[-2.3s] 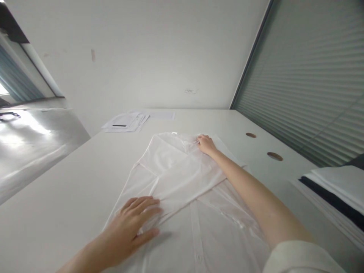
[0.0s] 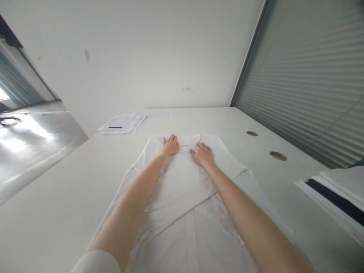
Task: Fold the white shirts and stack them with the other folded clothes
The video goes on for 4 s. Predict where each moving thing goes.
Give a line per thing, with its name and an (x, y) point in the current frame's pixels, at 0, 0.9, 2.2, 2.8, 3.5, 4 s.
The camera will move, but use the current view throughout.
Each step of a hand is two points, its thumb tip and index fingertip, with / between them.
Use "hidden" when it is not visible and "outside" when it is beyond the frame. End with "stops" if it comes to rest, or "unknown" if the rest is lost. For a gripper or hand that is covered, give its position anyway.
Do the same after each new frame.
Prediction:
left hand: (177, 143)/(177, 137) (187, 147)/(188, 141) (187, 146)/(189, 142) (186, 146)/(188, 140) (187, 144)/(177, 135) (185, 144)/(179, 137)
right hand: (191, 149)/(195, 145) (192, 149)/(195, 145) (194, 147)/(195, 140) (185, 143)/(189, 139) (187, 142)/(195, 137) (185, 143)/(193, 138)

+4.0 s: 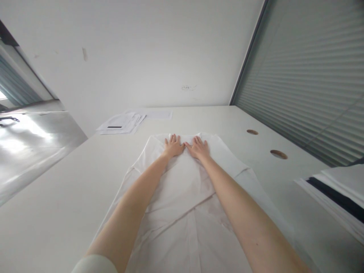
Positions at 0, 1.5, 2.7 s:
white button-up shirt: (187, 197) (185, 214) (185, 214)
left hand: (185, 143)/(179, 137) (178, 142)/(172, 135) outside
right hand: (186, 142)/(193, 137) (205, 149)/(207, 143) (276, 167)/(275, 170)

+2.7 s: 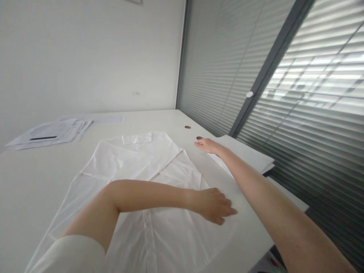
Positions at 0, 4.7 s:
white button-up shirt: (139, 205) (127, 202)
left hand: (225, 222)/(237, 212) (141, 258)/(137, 257)
right hand: (193, 144)/(195, 146) (133, 139)/(138, 135)

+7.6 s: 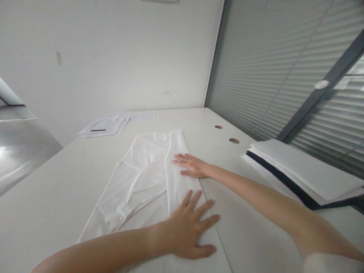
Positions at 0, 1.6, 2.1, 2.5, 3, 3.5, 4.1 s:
white button-up shirt: (155, 190) (156, 188) (158, 188) (158, 189) (156, 200) stops
right hand: (180, 173)/(173, 160) (159, 151)/(164, 142) (159, 139)/(164, 132) (159, 137)/(163, 130) (175, 193)/(170, 173) (178, 184)/(171, 167) (88, 260)/outside

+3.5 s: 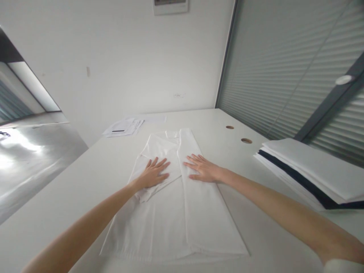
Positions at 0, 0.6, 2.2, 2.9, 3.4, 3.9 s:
white button-up shirt: (173, 190) (173, 190) (173, 185) (179, 184) (183, 187) (184, 184)
left hand: (168, 175)/(170, 163) (136, 167)/(138, 159) (152, 140)/(150, 140) (163, 135)/(162, 135) (173, 137)/(174, 136) (176, 137)/(177, 136)
right hand: (189, 178)/(183, 163) (118, 229)/(105, 238) (143, 236)/(157, 237) (169, 240)/(169, 238) unknown

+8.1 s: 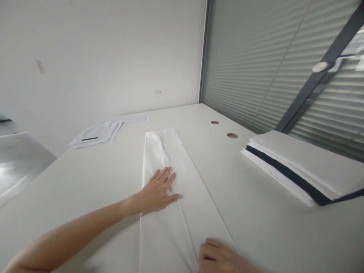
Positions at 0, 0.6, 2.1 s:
white button-up shirt: (175, 193) (174, 201) (174, 195)
left hand: (178, 196)/(176, 173) (181, 203)/(178, 175) (179, 268)/(175, 216)

